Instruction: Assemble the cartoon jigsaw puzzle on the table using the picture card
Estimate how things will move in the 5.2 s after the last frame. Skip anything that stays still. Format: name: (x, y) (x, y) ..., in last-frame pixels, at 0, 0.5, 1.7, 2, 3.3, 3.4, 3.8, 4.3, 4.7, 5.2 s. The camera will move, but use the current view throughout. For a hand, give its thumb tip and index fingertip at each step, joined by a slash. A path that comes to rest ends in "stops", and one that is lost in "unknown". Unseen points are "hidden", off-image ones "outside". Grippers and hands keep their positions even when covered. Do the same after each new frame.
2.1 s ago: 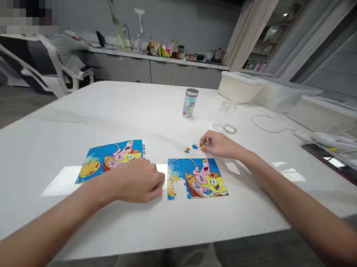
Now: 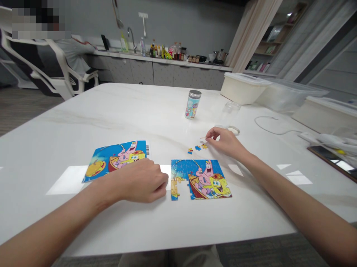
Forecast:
yellow jigsaw piece: (205, 147) (199, 148) (202, 147) (203, 146) (186, 169) (186, 170) (183, 181) (180, 185) stops
left hand: (160, 183)/(150, 189) (161, 182)/(150, 190) (160, 182)/(150, 189) (160, 182)/(150, 190) (164, 184)/(153, 188) (164, 184)/(154, 188) (166, 184)/(161, 184) (168, 196)/(171, 200) stops
right hand: (208, 139)/(207, 139) (198, 146)/(197, 146) (196, 151)/(190, 148) (209, 146)/(201, 144) (185, 170)/(191, 170) (185, 170)/(189, 171) (186, 179)/(187, 182) (187, 181)/(186, 186) (193, 193)/(186, 199) (191, 191)/(186, 197)

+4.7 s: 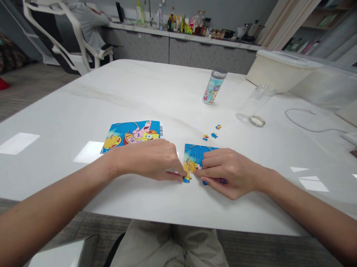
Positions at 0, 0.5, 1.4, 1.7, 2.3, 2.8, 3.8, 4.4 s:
left hand: (178, 176)/(182, 180) (178, 176)/(181, 182) (177, 178)/(181, 179) (176, 177)/(181, 177) (175, 176)/(179, 176) (176, 175)/(179, 176) (174, 170)/(178, 170) (174, 170)/(180, 170)
right hand: (204, 178)/(196, 183) (202, 177)/(196, 181) (214, 134)/(208, 132) (207, 140)/(204, 138) (225, 125)/(217, 121) (205, 138)/(202, 141) (206, 139)/(207, 142) (205, 138)/(205, 136)

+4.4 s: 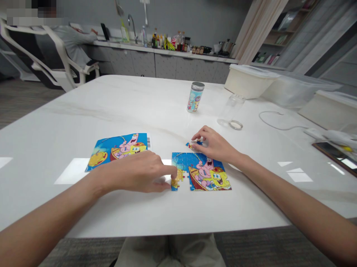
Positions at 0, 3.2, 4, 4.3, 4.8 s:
blue, red and yellow jigsaw piece: (189, 145) (188, 176) stops
right hand: (193, 145)/(193, 143) (195, 174)/(197, 182) (190, 181)/(189, 172) (190, 180)/(189, 173) (191, 179)/(196, 176)

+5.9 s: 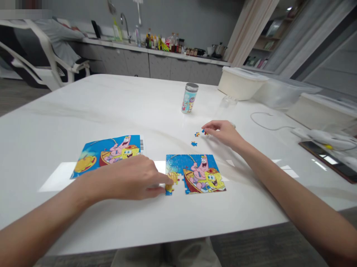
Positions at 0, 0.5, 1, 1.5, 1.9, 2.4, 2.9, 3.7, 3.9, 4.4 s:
blue, red and yellow jigsaw piece: (204, 131) hidden hidden hidden hidden (205, 140) stops
yellow jigsaw piece with blue and red tips: (197, 134) (197, 134) (197, 134) (197, 135) (197, 135) (185, 166) (185, 174) (182, 175) (181, 172) (182, 177)
left hand: (159, 186)/(170, 187) (158, 183)/(168, 183) (160, 179)/(165, 171) (158, 168)/(166, 160) (158, 168)/(168, 160) (160, 169)/(167, 163) (161, 170)/(166, 163) (182, 174)/(176, 179) (180, 170)/(175, 176) (161, 186)/(172, 189)
right hand: (205, 131)/(202, 131) (195, 146)/(192, 143) (197, 148)/(193, 144) (197, 137)/(194, 134) (196, 136)/(198, 135) (188, 168)/(183, 168) (187, 173)/(183, 170) (184, 174)/(181, 165) (182, 176)/(181, 167) (184, 176)/(180, 176)

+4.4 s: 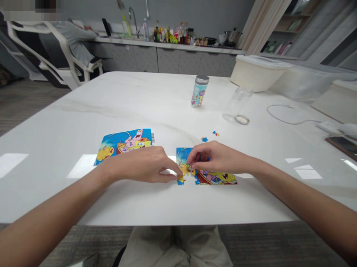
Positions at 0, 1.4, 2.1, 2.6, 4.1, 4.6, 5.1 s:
blue, red and yellow jigsaw piece: (216, 133) (216, 133) (214, 133) (213, 135) (195, 165) (189, 179) (188, 181)
right hand: (193, 168)/(189, 168) (198, 176)/(202, 185) (216, 136)/(215, 135) (216, 136)/(215, 136) (195, 164)/(195, 159) (193, 172)/(187, 174) (192, 173)/(189, 179)

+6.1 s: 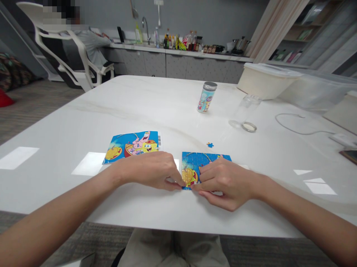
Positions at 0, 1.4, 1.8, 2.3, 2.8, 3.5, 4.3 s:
blue jigsaw piece: (210, 145) (210, 145) (210, 145) (210, 145) (210, 146) (203, 158) (198, 186)
left hand: (176, 186)/(181, 193) (176, 186)/(182, 192) (175, 186)/(182, 186) stops
right hand: (202, 193)/(203, 199) (199, 183)/(209, 192) (212, 147)/(211, 145) (213, 147)/(211, 147) (213, 149)/(208, 143) (208, 157)/(204, 158) (197, 183)/(198, 184)

